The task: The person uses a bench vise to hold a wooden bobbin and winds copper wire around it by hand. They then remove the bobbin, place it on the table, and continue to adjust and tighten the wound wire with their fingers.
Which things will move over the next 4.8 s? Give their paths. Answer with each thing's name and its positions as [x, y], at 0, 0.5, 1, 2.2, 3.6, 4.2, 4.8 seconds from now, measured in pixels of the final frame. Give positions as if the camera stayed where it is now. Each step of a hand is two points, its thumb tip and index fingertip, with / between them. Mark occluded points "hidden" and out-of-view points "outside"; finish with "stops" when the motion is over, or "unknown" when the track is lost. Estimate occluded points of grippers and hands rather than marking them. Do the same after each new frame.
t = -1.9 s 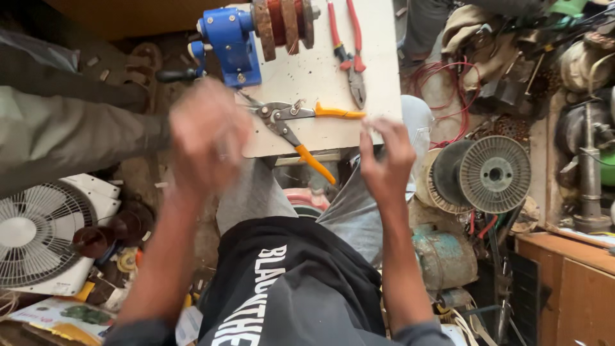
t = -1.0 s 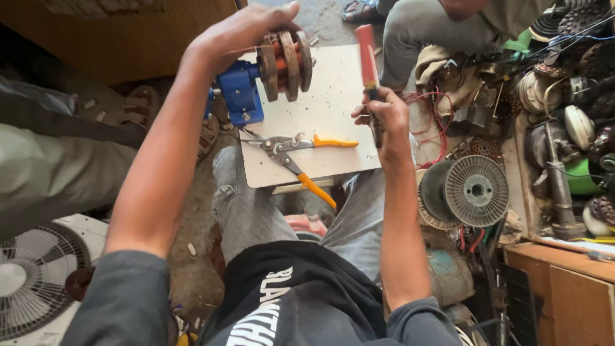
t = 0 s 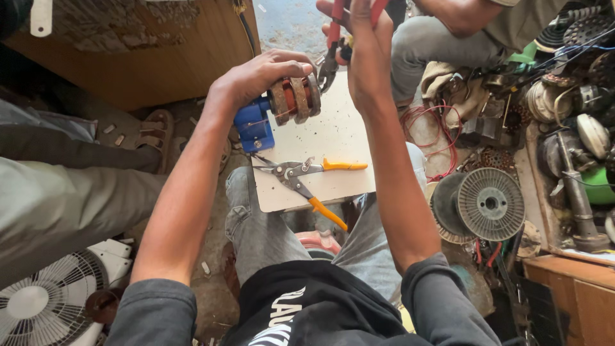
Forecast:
red-handled pliers: [337, 43] [324, 42] [322, 36] [310, 46] [332, 58] [391, 162] [306, 192]
left hand: [306, 72]/[310, 69] [305, 73]/[313, 70] [294, 73]/[308, 76] [294, 64]/[306, 64] [298, 66]/[309, 67] unknown
right hand: [362, 1]/outside [339, 7]/[316, 3] [321, 21]/outside outside/[300, 11] [339, 12]/[329, 23] [431, 152]/[435, 138] [292, 200]/[307, 162]

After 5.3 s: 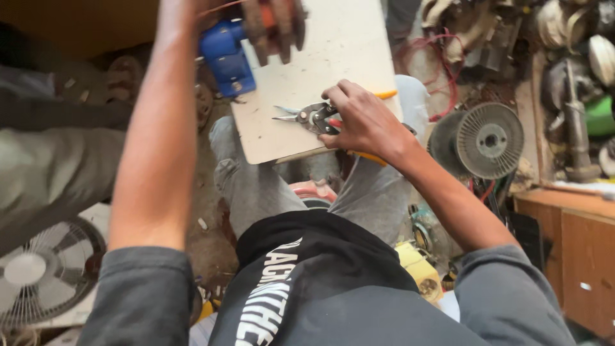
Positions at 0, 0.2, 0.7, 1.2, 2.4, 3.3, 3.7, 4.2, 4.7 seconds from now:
red-handled pliers: [334, 124] [354, 109] [498, 122] [480, 112] [495, 130] stops
yellow-handled tin snips: [324, 117] [342, 104] [481, 143] [496, 138] [498, 147] stops
metal spindle nut with washer: [275, 13] [275, 13] [275, 13] hidden [289, 18] [287, 20] [290, 9] stops
right hand: [322, 137]/[327, 98] [339, 120]/[352, 92] [475, 119]/[502, 116] [462, 122]/[489, 103] [297, 26]/[295, 13] [293, 13]/[290, 13] [304, 18]/[301, 2] [287, 19]/[280, 18] [291, 24]/[280, 10]

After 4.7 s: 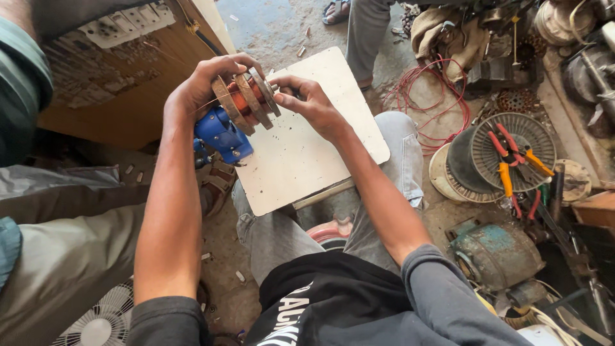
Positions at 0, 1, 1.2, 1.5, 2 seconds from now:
wooden bobbin with copper wire: [242, 100] [241, 101] [247, 102] [255, 102] [257, 105]
left hand: [237, 68]/[257, 68] [81, 24]/[109, 0] [269, 105]/[257, 67] [276, 119]/[261, 88] [278, 124]/[263, 72]

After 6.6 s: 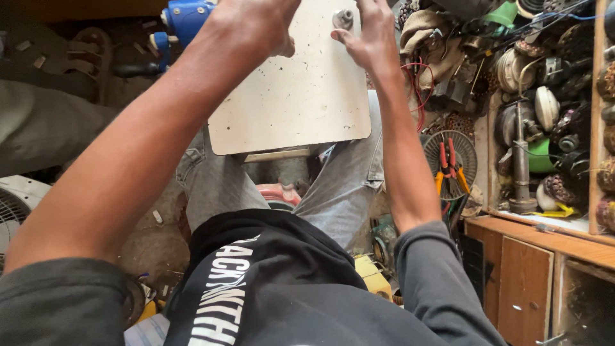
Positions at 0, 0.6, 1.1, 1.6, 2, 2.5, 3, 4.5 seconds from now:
wooden bobbin with copper wire: hidden [251, 47] [239, 24] [283, 14] [325, 68] [291, 168] [283, 135] [282, 135]
oval wooden end plate: hidden hidden [277, 22] [318, 15] [353, 62] [310, 150] [302, 138] [295, 129]
left hand: [288, 49]/[292, 13] [286, 39]/[278, 17] outside outside [235, 61]/[247, 53] [298, 160]/[303, 113] [300, 148]/[275, 118] [277, 141]/[243, 116]
right hand: [331, 33]/outside [226, 58]/[283, 24] [222, 51]/[282, 24] [258, 38]/[319, 19] [308, 92]/[363, 64] [318, 149]/[309, 156] [321, 142]/[315, 112] [306, 129]/[305, 95]

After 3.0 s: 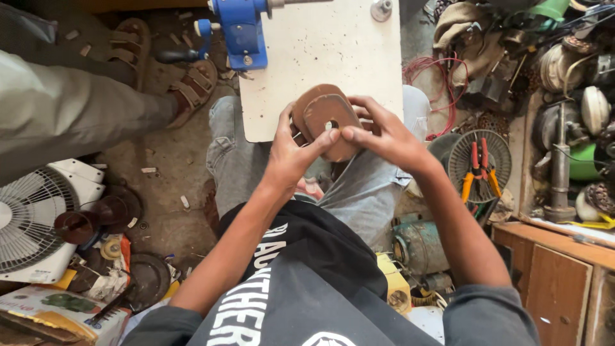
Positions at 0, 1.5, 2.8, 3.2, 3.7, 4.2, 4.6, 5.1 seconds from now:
oval wooden end plate: [332, 126] [325, 117] [348, 68] [340, 70] [334, 63] [337, 53] stops
left hand: [333, 134]/[307, 104] [308, 127]/[275, 102] [195, 158]/[194, 151] [221, 213]/[217, 220] [203, 186]/[201, 185] outside outside outside
right hand: [352, 130]/[347, 101] [336, 117]/[337, 85] [351, 86]/[348, 51] [346, 72]/[349, 45] [354, 69]/[359, 45] [367, 52]/[369, 43] [370, 49]/[371, 41] [371, 49]/[372, 43]

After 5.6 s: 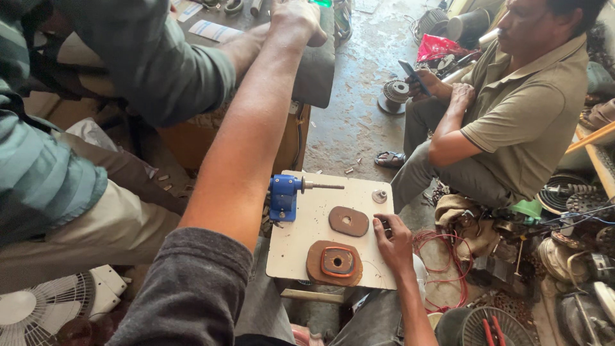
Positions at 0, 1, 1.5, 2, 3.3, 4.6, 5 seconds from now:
right hand: [376, 220]/[376, 216] [377, 222]/[377, 218] [377, 219]/[376, 215] [378, 219]/[378, 215] [377, 223]/[376, 220] [385, 126]/[375, 123] [363, 228]/[369, 211]

